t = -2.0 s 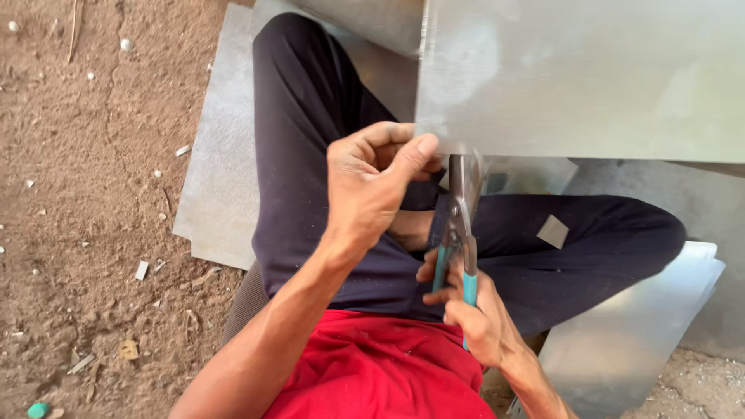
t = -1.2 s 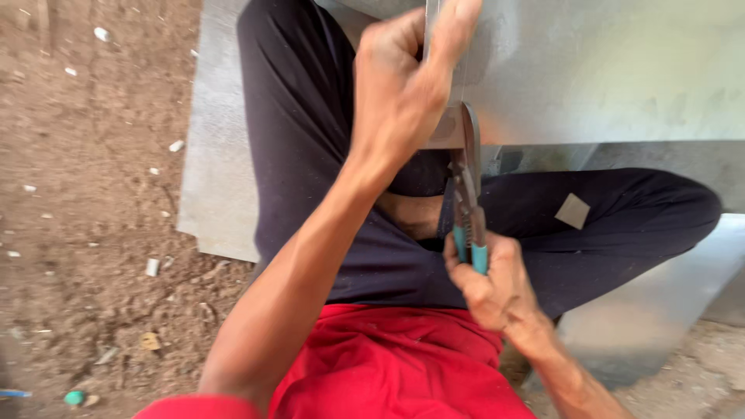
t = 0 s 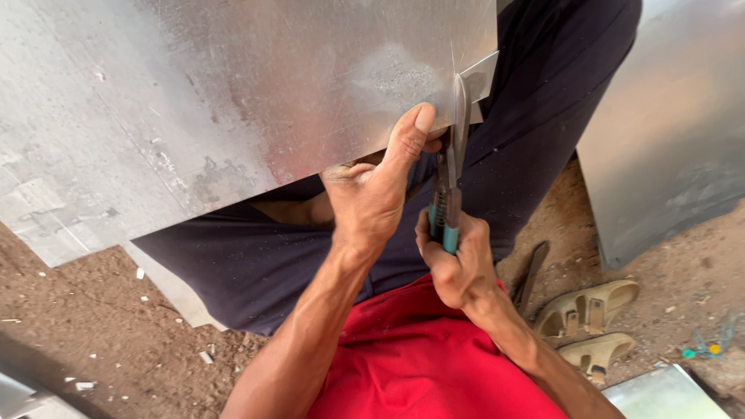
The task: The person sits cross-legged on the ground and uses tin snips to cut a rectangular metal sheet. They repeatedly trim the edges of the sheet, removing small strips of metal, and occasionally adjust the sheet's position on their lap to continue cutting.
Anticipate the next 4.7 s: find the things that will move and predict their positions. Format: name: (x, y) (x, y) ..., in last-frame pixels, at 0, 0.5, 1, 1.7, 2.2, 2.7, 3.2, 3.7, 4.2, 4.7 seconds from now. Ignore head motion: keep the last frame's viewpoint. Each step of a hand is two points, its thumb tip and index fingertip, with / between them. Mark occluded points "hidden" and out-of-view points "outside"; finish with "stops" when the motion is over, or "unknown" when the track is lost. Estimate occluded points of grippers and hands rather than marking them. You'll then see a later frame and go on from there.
tin snips with teal handles: (449, 175) (471, 184) (465, 205) (447, 210) (363, 227) (366, 210) (459, 213) (453, 177) (453, 171) (449, 194)
rectangular metal sheet: (233, 99) (174, 122) (175, 132) (168, 134) (318, 93) (295, 104) (170, 102) (211, 117) (178, 116) (127, 144)
left hand: (421, 124)/(414, 107) (409, 132)/(392, 112) (408, 154)/(375, 127) outside (252, 201)/(261, 188) (239, 192)/(250, 183) (302, 131)/(322, 141) (416, 122)/(416, 106) (364, 82)/(357, 86) (78, 219)/(83, 195)
right hand: (439, 238)/(429, 237) (459, 254)/(458, 248) (456, 266)/(450, 261) (447, 272)/(436, 262) (381, 309)/(359, 257) (376, 279)/(378, 273) (451, 291)/(431, 251) (443, 265)/(422, 215) (473, 217)/(479, 210) (463, 250)/(462, 250)

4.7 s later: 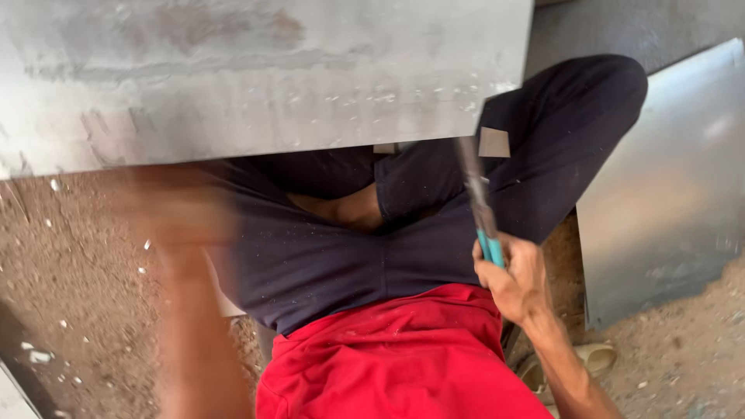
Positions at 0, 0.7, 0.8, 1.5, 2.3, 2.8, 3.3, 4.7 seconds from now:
tin snips with teal handles: (480, 207) (377, 191) (370, 191) (400, 189) (458, 171) (467, 183) (469, 198) (432, 207)
rectangular metal sheet: (262, 76) (460, 26) (453, 30) (490, 33) (247, 94) (235, 92) (256, 91) (364, 51)
left hand: (206, 124)/(206, 109) (272, 148)/(285, 132) (269, 146)/(283, 130) (259, 8)/(291, 65) (429, 122)/(429, 113) (438, 109)/(419, 101) (194, 167)/(206, 146) (266, 99)/(317, 122)
right hand: (484, 259)/(481, 260) (385, 267)/(363, 227) (376, 266)/(355, 223) (405, 238)/(405, 232) (454, 246)/(435, 218) (477, 235)/(471, 232) (467, 260)/(459, 261) (454, 271)/(425, 246)

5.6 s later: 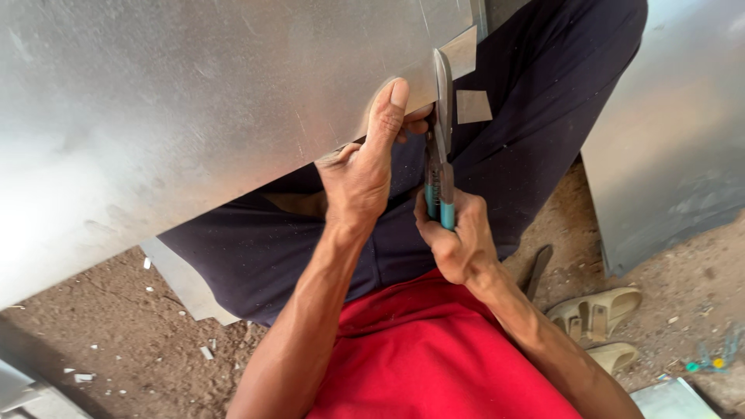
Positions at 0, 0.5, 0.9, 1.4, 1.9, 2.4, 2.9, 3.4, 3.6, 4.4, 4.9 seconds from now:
tin snips with teal handles: (441, 149) (440, 172) (426, 243) (440, 184) (452, 175) (382, 203) (306, 190) (308, 183) (312, 185) (442, 168) (442, 164)
rectangular metal sheet: (215, 105) (129, 108) (268, 49) outside (673, 134) stops
rectangular metal sheet: hidden hidden hidden outside outside outside outside (287, 21) (277, 31) (230, 103) (197, 103)
left hand: (399, 103)/(403, 88) (334, 136)/(330, 124) (385, 217)/(392, 214) outside/(705, 247) outside (151, 172)/(166, 162) (178, 177)/(187, 161) (173, 178)/(182, 167) (56, 97)/(113, 141) (398, 112)/(399, 101) (338, 88)/(343, 93)
right hand: (429, 223)/(424, 222) (451, 235)/(446, 227) (421, 269)/(415, 267) (433, 264)/(420, 250) (446, 239)/(431, 228) (401, 262)/(394, 261) (331, 264)/(310, 225) (333, 248)/(336, 248) (340, 247)/(347, 249) (438, 247)/(417, 207) (472, 216)/(473, 207)

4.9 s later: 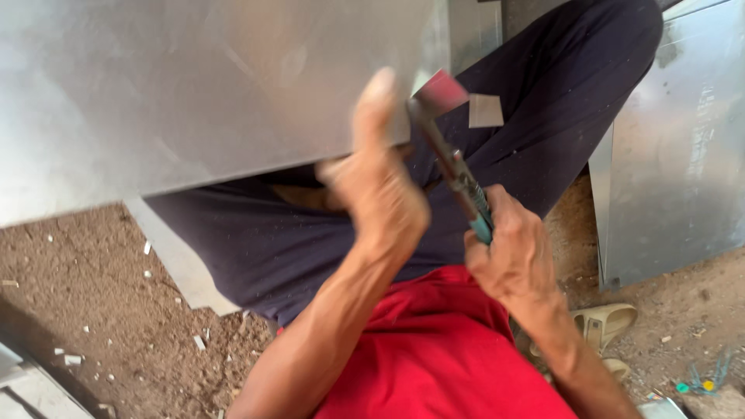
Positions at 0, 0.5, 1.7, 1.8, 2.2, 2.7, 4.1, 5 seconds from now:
tin snips with teal handles: (456, 175) (434, 204) (373, 186) (391, 186) (451, 195) (461, 169) (360, 210) (357, 183)
rectangular metal sheet: (209, 91) (184, 98) (408, 32) (414, 25) (233, 70) (242, 74) outside (389, 29)
left hand: (370, 90)/(369, 95) (7, 201)/outside (212, 59)/(238, 110) (197, 46)/(231, 80) (412, 102)/(419, 98) (445, 104)/(443, 89) (208, 168)/(216, 148) (154, 37)/(196, 97)
right hand: (483, 230)/(484, 220) (447, 266)/(444, 269) (390, 254)/(391, 252) (408, 253)/(411, 245) (435, 268)/(414, 223) (447, 248)/(429, 214) (385, 292)/(354, 251) (374, 247)/(378, 247)

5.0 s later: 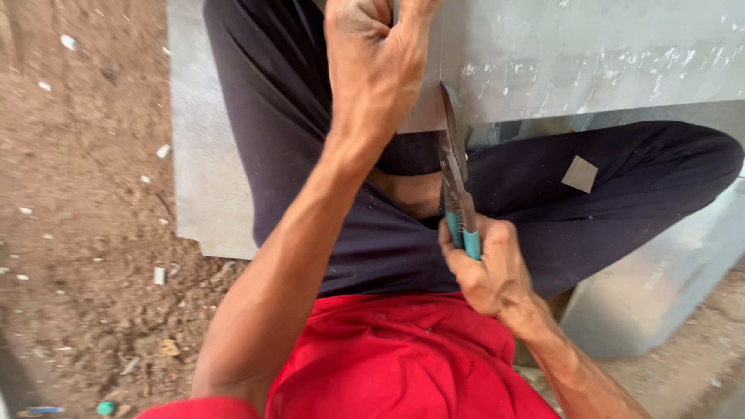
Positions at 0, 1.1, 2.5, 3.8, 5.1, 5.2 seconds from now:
tin snips with teal handles: (456, 180) (530, 194) (454, 192) (523, 206) (491, 200) (479, 209)
rectangular metal sheet: (576, 58) (328, 53) (585, 44) (332, 17) outside outside
left hand: outside/(404, 37) (552, 147)/(546, 132) (402, 110)/(409, 99) (564, 123)/(554, 114) (388, 70)/(376, 39) (424, 107)/(404, 61)
right hand: (454, 246)/(451, 247) (509, 258)/(495, 243) (449, 270)/(427, 217) (490, 267)/(477, 221) (495, 262)/(484, 262) (482, 266)/(473, 261)

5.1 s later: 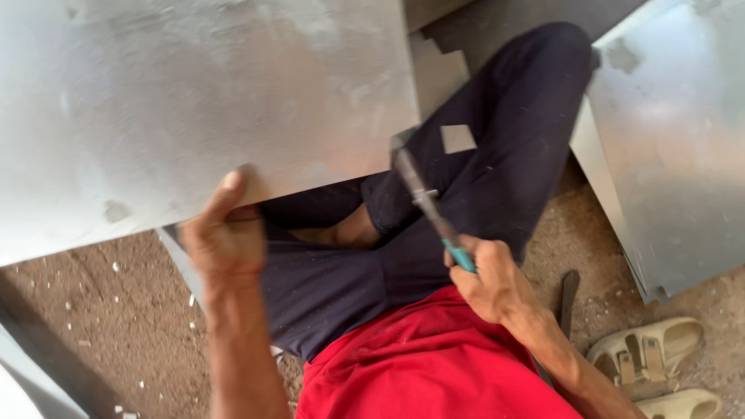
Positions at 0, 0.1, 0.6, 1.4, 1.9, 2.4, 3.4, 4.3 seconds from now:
tin snips with teal handles: (431, 209) (420, 224) (449, 207) (434, 185) (357, 209) (306, 191) (445, 191) (452, 178)
rectangular metal sheet: (204, 105) (211, 91) (684, 141) (665, 134) stops
rectangular metal sheet: hidden hidden outside outside (276, 9) (274, 50) (222, 130) (254, 119)
left hand: (243, 175)/(233, 158) (272, 188)/(245, 165) (706, 238)/(667, 219) (202, 29)/outside (191, 183)/(197, 170) (200, 181)/(212, 175) (340, 140)/(352, 140) (389, 110)/(389, 103)
right hand: (461, 264)/(456, 269) (446, 275)/(441, 273) (446, 277)/(436, 279) (440, 247)/(428, 244) (391, 268)/(367, 246) (334, 257)/(314, 228) (444, 259)/(424, 226) (451, 229)/(452, 231)

